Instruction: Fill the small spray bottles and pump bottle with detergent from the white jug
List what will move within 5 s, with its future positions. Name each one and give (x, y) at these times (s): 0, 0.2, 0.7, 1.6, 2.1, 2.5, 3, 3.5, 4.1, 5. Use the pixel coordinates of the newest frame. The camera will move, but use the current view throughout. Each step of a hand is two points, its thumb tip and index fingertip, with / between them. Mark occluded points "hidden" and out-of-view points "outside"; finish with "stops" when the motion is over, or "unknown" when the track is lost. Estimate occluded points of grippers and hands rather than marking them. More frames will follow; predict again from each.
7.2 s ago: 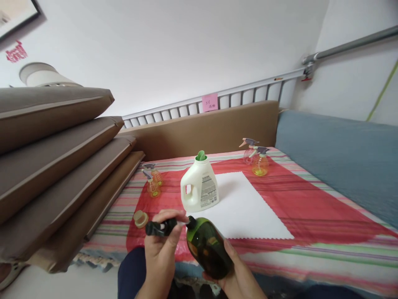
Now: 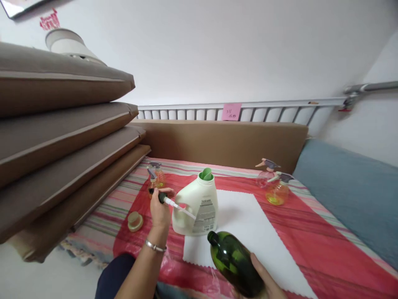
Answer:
dark green bottle: hidden (229, 261) (224, 260) (220, 280) (220, 280) (220, 278) (221, 275) (220, 278) (211, 286) (208, 285)
black pump head with white tube: (163, 198) (163, 204) (195, 229) (187, 235) (193, 239) (189, 241) (185, 243) stops
left hand: (158, 189)/(170, 191) (156, 193)/(168, 198) (188, 214)/(206, 226) (179, 213)/(194, 230) (186, 217)/(201, 235) (183, 219)/(198, 238) (179, 220)/(192, 239) (174, 220)/(189, 238) (175, 219)/(191, 238) (177, 220)/(192, 241)

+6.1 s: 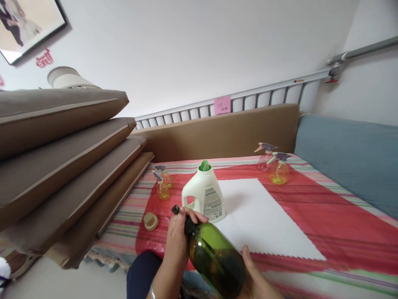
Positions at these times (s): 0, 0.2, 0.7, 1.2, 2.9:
right hand: (235, 243)/(210, 258) (244, 256)/(214, 257) (236, 245)/(208, 259) (235, 248)/(206, 252) (232, 250)/(207, 262)

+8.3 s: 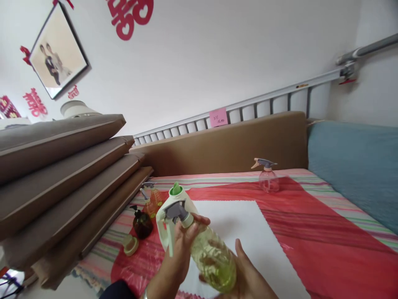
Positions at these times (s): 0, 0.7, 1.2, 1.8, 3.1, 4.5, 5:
white detergent jug: (175, 208) (175, 208) (175, 208) (175, 208) (175, 208) (211, 217) (217, 218)
yellow ribbed spray bottle: (213, 260) (204, 257) (206, 257) (206, 253) (216, 249) (305, 210) (301, 210)
grey and pale green spray head: (177, 213) (163, 221) (157, 228) (149, 231) (111, 226) (179, 199) (184, 203)
left hand: (195, 223)/(199, 219) (181, 214)/(185, 224) (174, 213)/(182, 226) (169, 212)/(179, 225) (122, 207)/(143, 206) (190, 194)/(191, 193) (201, 200)/(203, 198)
right hand: (230, 239)/(207, 241) (221, 250)/(205, 243) (225, 248)/(207, 240) (226, 257)/(217, 237) (230, 244)/(220, 236) (342, 211)/(327, 203) (326, 207)/(324, 196)

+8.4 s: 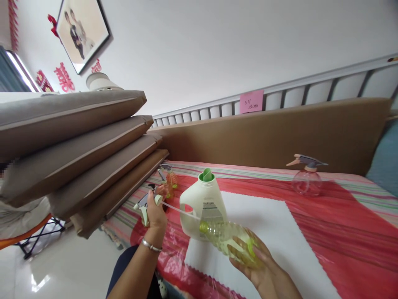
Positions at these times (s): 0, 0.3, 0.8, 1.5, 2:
yellow ribbed spray bottle: (231, 242) (234, 240) (230, 241) (234, 245) (224, 246)
grey and pale green spray head: (145, 203) (147, 203) (180, 210) (183, 211) (177, 204)
left hand: (152, 191)/(162, 188) (156, 191)/(167, 188) (188, 200)/(201, 203) (199, 205)/(206, 211) (191, 201)/(201, 208)
right hand: (254, 239)/(247, 228) (255, 238)/(249, 228) (255, 247)/(249, 236) (263, 258)/(254, 241) (248, 261)/(235, 233)

